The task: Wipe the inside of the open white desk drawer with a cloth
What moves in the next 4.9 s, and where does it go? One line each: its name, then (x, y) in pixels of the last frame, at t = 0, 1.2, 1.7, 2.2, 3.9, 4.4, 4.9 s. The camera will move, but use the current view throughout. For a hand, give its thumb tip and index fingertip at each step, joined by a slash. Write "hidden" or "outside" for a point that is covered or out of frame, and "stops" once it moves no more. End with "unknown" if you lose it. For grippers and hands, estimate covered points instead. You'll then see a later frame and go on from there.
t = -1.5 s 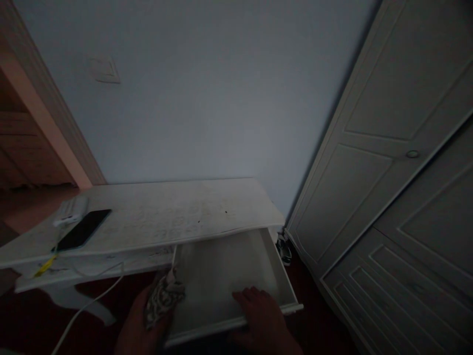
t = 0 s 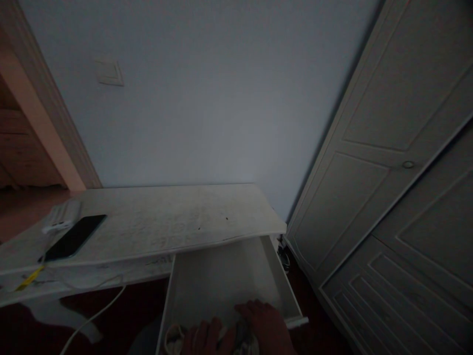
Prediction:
gray patterned cloth: hidden hidden hidden (169, 289) (177, 299) (175, 273) (170, 312)
right hand: (249, 322)/(235, 310) outside/(234, 313) outside/(236, 319) outside/(235, 317) (239, 339)/(244, 334) (235, 348)/(245, 332) (238, 348)/(245, 332)

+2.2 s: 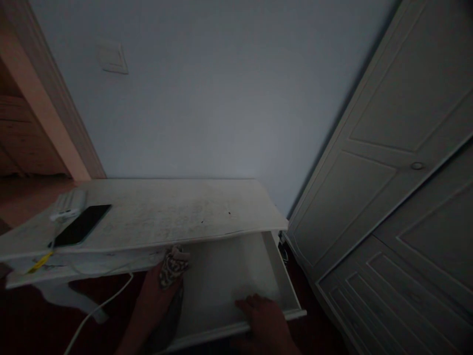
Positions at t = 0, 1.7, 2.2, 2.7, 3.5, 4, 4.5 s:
gray patterned cloth: (172, 279) (180, 289) (179, 265) (173, 301) (176, 302) (180, 266) (178, 291)
left hand: (177, 276)/(175, 263) (171, 296)/(176, 275) (180, 262)/(176, 249) (174, 302)/(174, 285) (173, 308)/(176, 285) (180, 264)/(178, 249) (173, 289)/(176, 272)
right hand: outside/(236, 307) (238, 328)/(244, 323) (235, 335)/(244, 322) (237, 336)/(245, 322) (237, 328)/(243, 316) (229, 346)/(243, 320) (231, 347)/(243, 322)

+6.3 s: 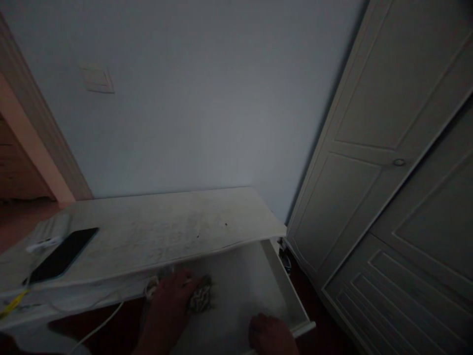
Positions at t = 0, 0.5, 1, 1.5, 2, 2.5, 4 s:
gray patterned cloth: (190, 294) (211, 312) (104, 336) (186, 308) (187, 309) (186, 310) (186, 320)
left hand: (178, 301)/(202, 279) (211, 319)/(226, 300) (129, 329)/(129, 302) (175, 317)/(191, 288) (173, 317)/(193, 288) (174, 317)/(190, 289) (171, 329)/(192, 297)
right hand: (250, 344)/(253, 342) outside/(253, 345) outside/(251, 348) outside/(252, 350) outside/(251, 350) stops

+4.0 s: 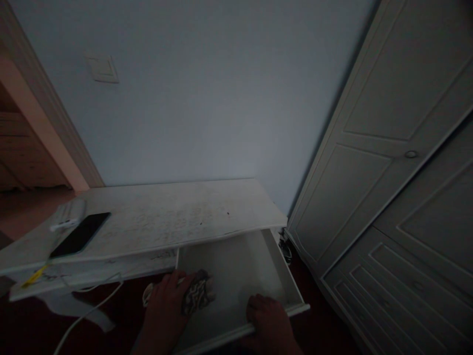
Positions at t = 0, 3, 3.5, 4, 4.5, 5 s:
gray patterned cloth: (191, 295) (257, 314) (223, 284) (194, 258) (177, 300) (244, 338)
left hand: (177, 301)/(196, 276) (250, 312)/(255, 304) unknown
right hand: (239, 344)/(248, 322) (270, 309)/(266, 304) unknown

